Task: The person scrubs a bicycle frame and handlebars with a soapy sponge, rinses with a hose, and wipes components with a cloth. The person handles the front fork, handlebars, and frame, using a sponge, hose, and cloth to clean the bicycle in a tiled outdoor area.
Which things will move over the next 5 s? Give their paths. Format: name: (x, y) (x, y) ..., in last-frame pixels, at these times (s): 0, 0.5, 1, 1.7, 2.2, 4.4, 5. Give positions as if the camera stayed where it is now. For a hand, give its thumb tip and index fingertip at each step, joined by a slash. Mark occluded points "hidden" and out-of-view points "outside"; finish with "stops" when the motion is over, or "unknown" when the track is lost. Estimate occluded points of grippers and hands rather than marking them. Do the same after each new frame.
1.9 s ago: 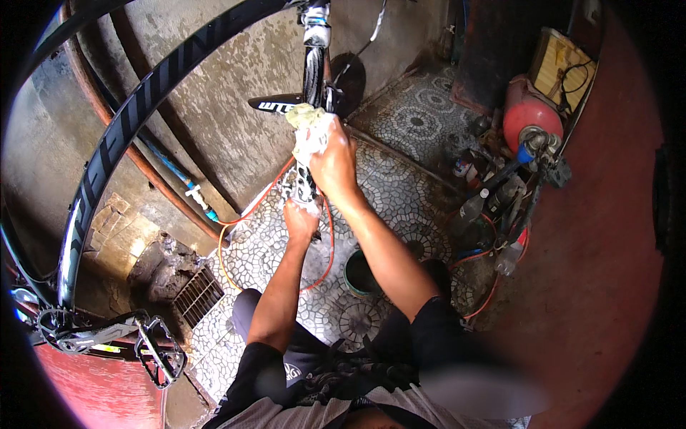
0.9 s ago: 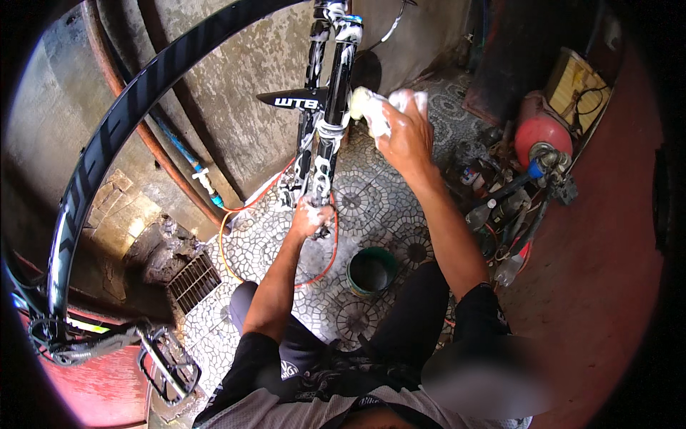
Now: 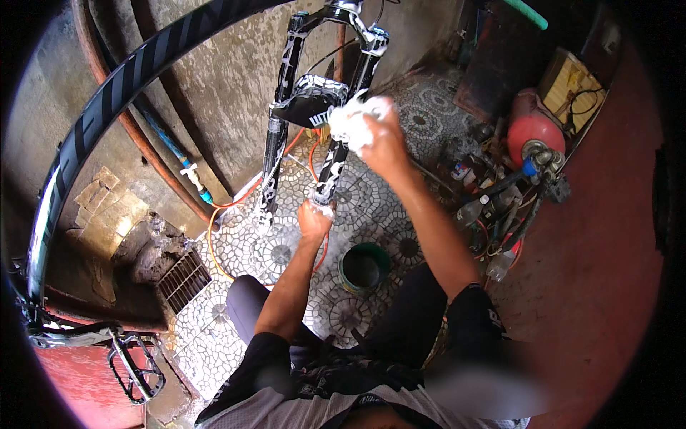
yellow soapy sponge: (350, 122) (347, 163) (271, 115) (243, 153) (335, 217) (312, 179) (308, 209)
black bicycle front fork: (319, 113) (325, 113) (350, 106) (329, 113) (304, 116) (283, 118) (273, 134)
left hand: (334, 203)/(322, 201) (341, 210)/(341, 202) (355, 202)/(351, 196) (341, 206)/(333, 197) (322, 204)/(313, 202) (304, 225)/(296, 211) (282, 241)/(271, 224)
right hand: (363, 138)/(358, 119) (363, 173)/(358, 146) (277, 134)/(279, 123) (252, 147)/(254, 139) (340, 207)/(336, 197) (318, 200)/(317, 182) (304, 197)/(300, 192)

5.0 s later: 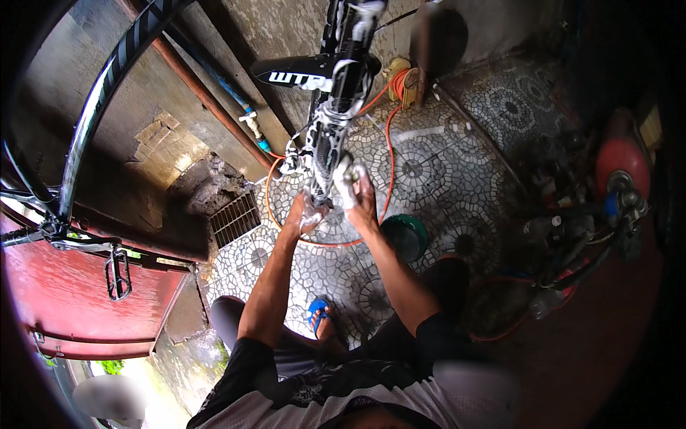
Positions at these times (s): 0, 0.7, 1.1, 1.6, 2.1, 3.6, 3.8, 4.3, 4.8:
yellow soapy sponge: (345, 178) (343, 163) (322, 206) (351, 215) hidden (407, 244) stops
black bicycle front fork: (338, 91) (325, 99) (337, 96) (338, 102) (336, 103) (350, 94) (353, 94) (349, 88) (349, 90)
left hand: (328, 204)/(322, 183) (316, 175)/(301, 158) (318, 164)/(309, 160) (327, 156)/(317, 155) (329, 149)/(322, 151) (342, 140)/(333, 143) (344, 139)/(335, 142) (342, 137)/(333, 139) (336, 146)/(328, 146)
right hand: (349, 164)/(348, 157) (345, 172)/(348, 160) (322, 214)/(325, 202) (363, 224)/(361, 216) (388, 236)/(393, 235) (332, 214)/(342, 193) (335, 220)/(342, 196) (331, 214)/(338, 193) (324, 218)/(332, 197)

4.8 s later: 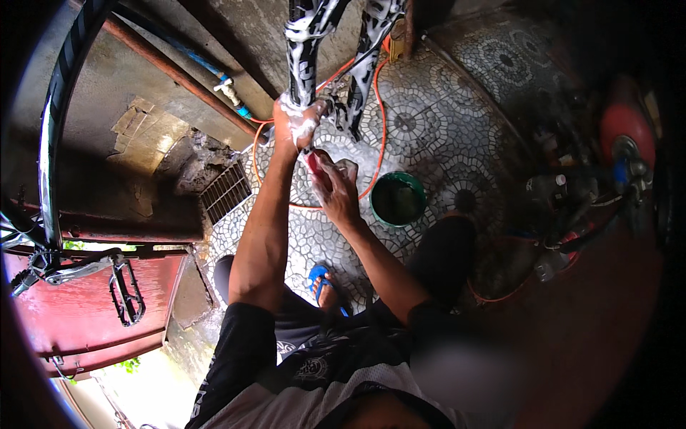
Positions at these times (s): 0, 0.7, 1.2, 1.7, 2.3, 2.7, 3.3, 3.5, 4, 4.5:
yellow soapy sponge: (403, 201) (403, 201) (403, 201) (403, 201) (394, 203) (388, 204) outside (400, 94) (374, 111) (416, 77)
black bicycle front fork: (330, 43) (344, 35) (350, 30) (328, 28) (346, 32) (347, 29) (331, 32) (327, 33) (345, 25) (362, 18)
red scrub brush: (313, 164) (353, 143) (359, 114) (443, 206) (492, 273) stops
left hand: (321, 105)/(312, 105) (327, 111)/(317, 113) (332, 107)/(323, 110) (310, 97)/(302, 100) (334, 97)/(324, 106) (321, 108)/(316, 109) (304, 117)/(303, 119) (300, 115)/(302, 118) (317, 111)/(314, 113) (330, 107)/(324, 110)
right hand: (315, 183)/(322, 160) (349, 161)/(353, 146) (363, 139)/(355, 126) (487, 216)/(491, 214) (383, 204)/(385, 200) (384, 204)/(379, 192) (428, 27)/(440, 8) (398, 84)/(404, 66) (367, 114)/(363, 101) (414, 83)/(413, 70)

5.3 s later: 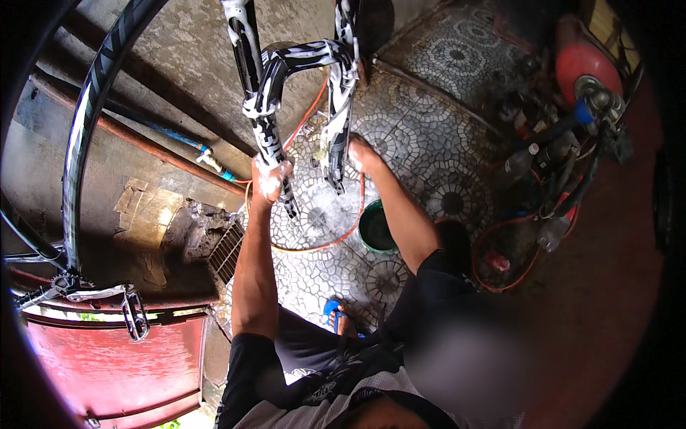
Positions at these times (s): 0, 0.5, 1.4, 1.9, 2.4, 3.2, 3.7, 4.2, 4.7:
yellow soapy sponge: (352, 145) (356, 164) (364, 134) (370, 112) (379, 57) hidden hidden hidden outside
black bicycle front fork: (298, 80) (300, 72) (296, 73) (302, 75) (303, 68) (306, 65) (315, 64) (307, 58) (316, 58)
left hand: (290, 161)/(287, 165) (292, 157)/(288, 159) (290, 158)/(286, 163) (295, 157)/(289, 159) (296, 152)/(291, 155) (296, 145)/(294, 153) (301, 144)/(296, 140) stops
right hand: (339, 137)/(329, 139) (347, 146)/(339, 146) (332, 129)/(327, 133) (368, 105)/(361, 102) (377, 73)/(391, 54) unknown

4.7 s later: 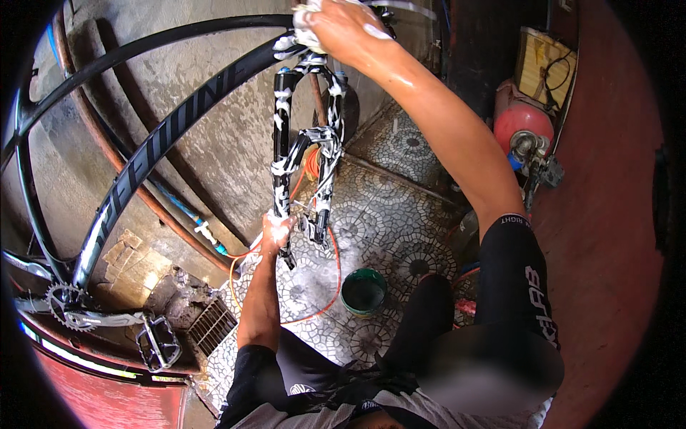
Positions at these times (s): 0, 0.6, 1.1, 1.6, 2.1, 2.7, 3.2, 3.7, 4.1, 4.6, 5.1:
yellow soapy sponge: (309, 26) (203, 86) (226, 106) (321, 55) (316, 51) (317, 38) (323, 26) (319, 25) (336, 14) (328, 19) (271, 153)
black bicycle front fork: (307, 150) (311, 147) (306, 143) (297, 159) (294, 162) (291, 166) (297, 163) (297, 159) (295, 160) (297, 159) (286, 133)
left hand: (293, 220)/(287, 217) (301, 214)/(294, 211) (294, 217)/(291, 214) (287, 226)/(283, 224) (286, 231)/(282, 232) (284, 234)/(279, 237) (282, 232)/(277, 234) (291, 232)/(286, 232) (287, 233)/(282, 235) (289, 231)/(285, 230) (296, 219)/(287, 218)
right hand: (317, 18)/(322, 20) (223, 85)/(233, 70) (236, 103)/(237, 72) (319, 66)/(330, 57) (311, 45)/(305, 50) (311, 43)/(310, 44) (312, 22)/(326, 17) (314, 30)/(320, 23) (331, 6)/(335, 2) (315, 22)/(316, 16) (273, 166)/(262, 152)

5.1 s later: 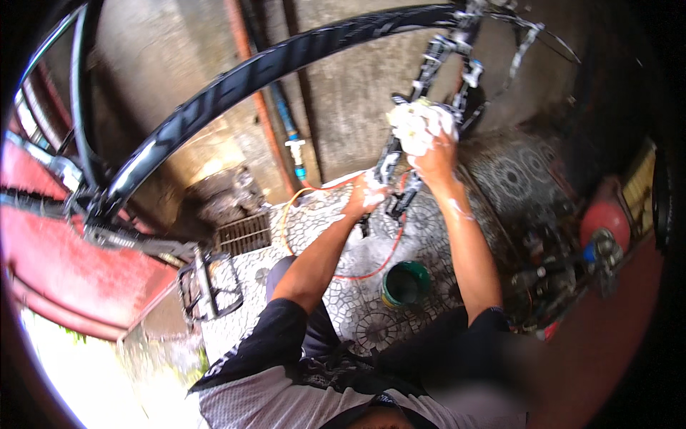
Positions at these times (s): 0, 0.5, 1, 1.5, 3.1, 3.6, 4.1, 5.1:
yellow soapy sponge: (416, 123) (382, 35) (406, 94) (396, 273) hidden hidden hidden hidden
black bicycle front fork: (431, 107) (398, 135) (395, 128) stops
small green bucket: (405, 284) (405, 284) (405, 284) (405, 284) (421, 286) (493, 310) (484, 293) (484, 293)
thin orange hose: (370, 276) (370, 276) (370, 276) (370, 276) (339, 251) (358, 259) (383, 283) (390, 349)
left hand: (393, 193)/(385, 185) (386, 193)/(368, 178) (329, 291)/(322, 275) (345, 285)/(339, 269) (316, 250)/(318, 248) (346, 261)/(346, 259) (376, 323)/(379, 317) (293, 141)/(295, 151)
right hand: (410, 138)/(407, 118) (365, 57)/(377, 15) (401, 103)/(403, 83) (389, 275)/(394, 268) (385, 299)/(386, 294) (451, 307)/(458, 303) (381, 185)/(373, 190) (475, 297)/(471, 286)

